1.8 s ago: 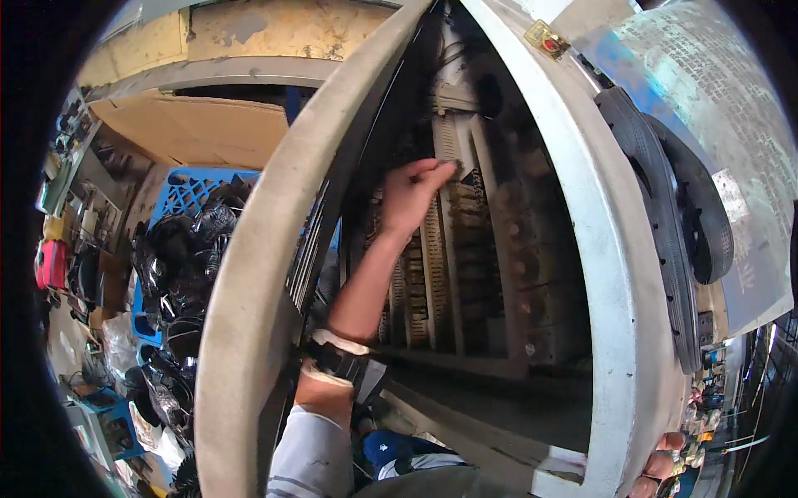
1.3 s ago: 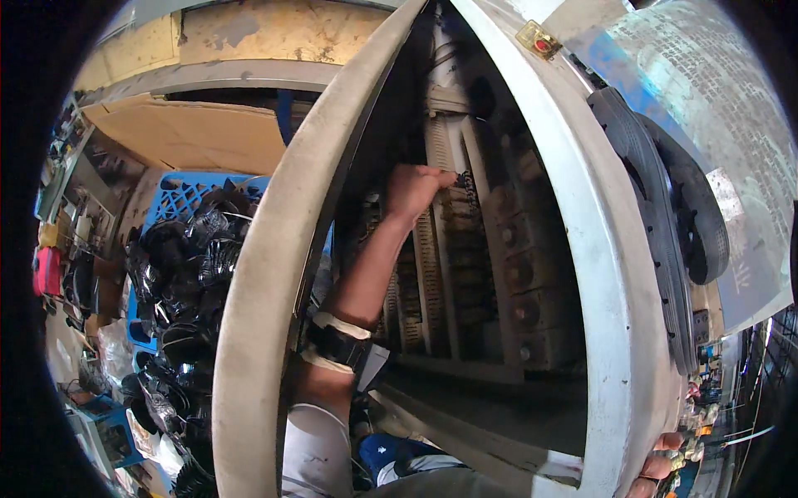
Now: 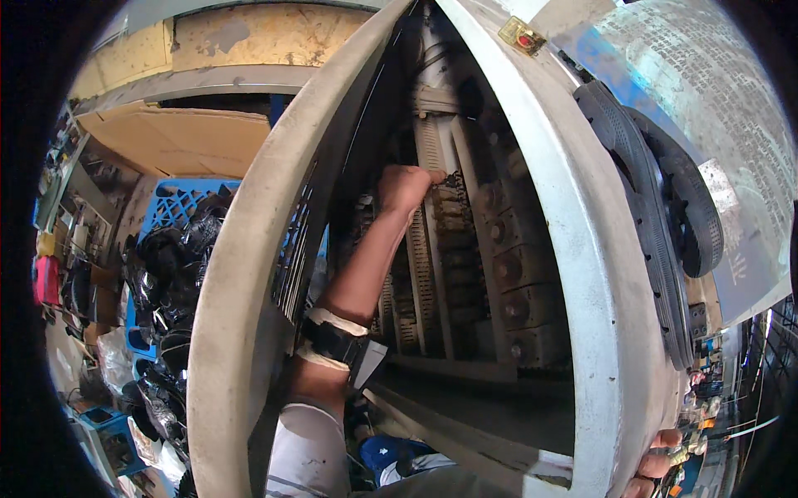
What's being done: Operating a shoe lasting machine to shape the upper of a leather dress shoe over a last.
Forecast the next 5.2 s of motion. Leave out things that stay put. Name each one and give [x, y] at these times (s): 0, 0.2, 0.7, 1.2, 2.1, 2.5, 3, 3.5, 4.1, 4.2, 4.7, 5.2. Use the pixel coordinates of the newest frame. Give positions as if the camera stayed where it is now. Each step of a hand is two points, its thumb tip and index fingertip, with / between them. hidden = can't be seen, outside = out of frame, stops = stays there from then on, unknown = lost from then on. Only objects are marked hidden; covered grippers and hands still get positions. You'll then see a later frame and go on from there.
left hand: [435, 175]/[430, 179] [433, 174]/[429, 178] [453, 168]/[442, 176] [437, 318]/[446, 321] [577, 425]/[565, 416] [594, 454]/[588, 452] [567, 463]/[564, 463] [601, 474]/[599, 475] [664, 450]/[665, 448] [669, 441]/[671, 438] [675, 396]/[675, 395] [664, 355]/[662, 359]
right hand: [614, 466]/[661, 474] [613, 468]/[660, 477] [582, 488]/[613, 496] outside [575, 487]/[571, 485] outside outside outside [651, 479]/[650, 479] [658, 465]/[657, 466] [659, 404]/[657, 404] [658, 331]/[656, 328]

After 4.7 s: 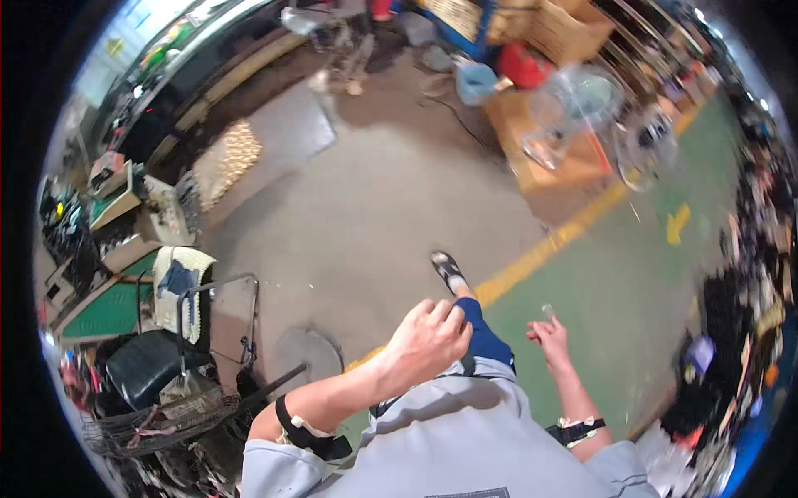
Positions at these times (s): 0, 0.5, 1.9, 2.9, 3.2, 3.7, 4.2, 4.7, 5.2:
black leather shoe upper: hidden hidden [159, 78] [191, 60] [189, 57] [168, 71] [172, 75] [166, 80] [129, 108]
pale green shoe last: hidden hidden [169, 48] [166, 55] [160, 62] [165, 65] [168, 71] [164, 73] [132, 97]
left hand: [452, 338]/[448, 334] [282, 177]/[277, 196] [146, 89]/[147, 90] [163, 68]/[165, 61] [164, 76]/[166, 69] [169, 65]/[172, 67] [170, 74]/[171, 77] [166, 75]/[165, 82] [119, 110]/[118, 117]
right hand: [535, 325]/[551, 314] [355, 100]/[361, 96] [168, 80]/[160, 77] [195, 58]/[192, 62] [194, 54]/[191, 58] [166, 78]/[166, 74] [168, 81]/[178, 64] [167, 82]/[174, 71] [132, 100]/[136, 103]

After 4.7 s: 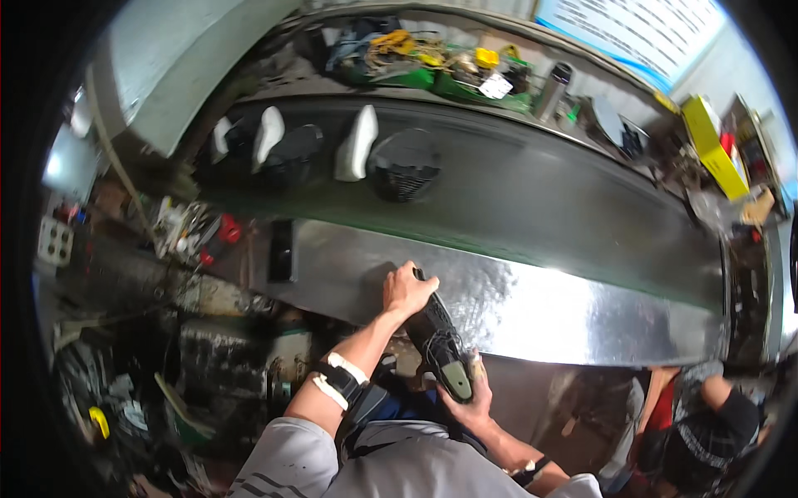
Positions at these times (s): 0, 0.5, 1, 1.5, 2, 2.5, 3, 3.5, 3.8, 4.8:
black leather shoe upper: [433, 330] [283, 416] [160, 458] [145, 437] [147, 431] [151, 427] [153, 424] [150, 429] [147, 429] [140, 443]
pale green shoe last: [454, 373] [338, 452] [191, 478] [165, 449] [170, 446] [175, 441] [180, 439] [175, 444] [172, 441] [154, 449]
left hand: [434, 281]/[416, 273] [249, 353]/[245, 354] [149, 460]/[153, 449] [157, 447]/[161, 446] [165, 440]/[171, 441] [167, 439]/[173, 435] [166, 440]/[171, 432] [165, 442]/[168, 435] [162, 441]/[162, 433] [242, 467]/[233, 444]
right hand: [441, 388]/[472, 356] [317, 392]/[322, 358] [169, 436]/[176, 417] [150, 417]/[154, 399] [149, 409]/[153, 399] [154, 405]/[156, 394] [161, 401]/[162, 386] [155, 405]/[157, 398] [156, 407]/[153, 395] [206, 395]/[200, 412]

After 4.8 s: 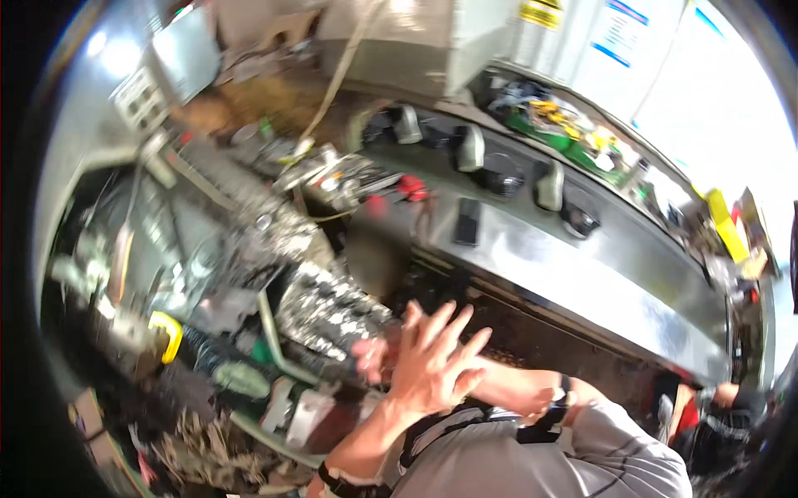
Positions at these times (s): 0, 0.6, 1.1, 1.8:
black leather shoe upper: [580, 214] [580, 214] [600, 224] [599, 297]
left hand: [484, 369]/[480, 341] [435, 360]/[432, 348] [492, 277]/[492, 271] [545, 220]/[540, 191]
right hand: [428, 299]/[383, 329] [580, 236]/[573, 253] [615, 237]/[617, 241] [607, 342]/[601, 338]

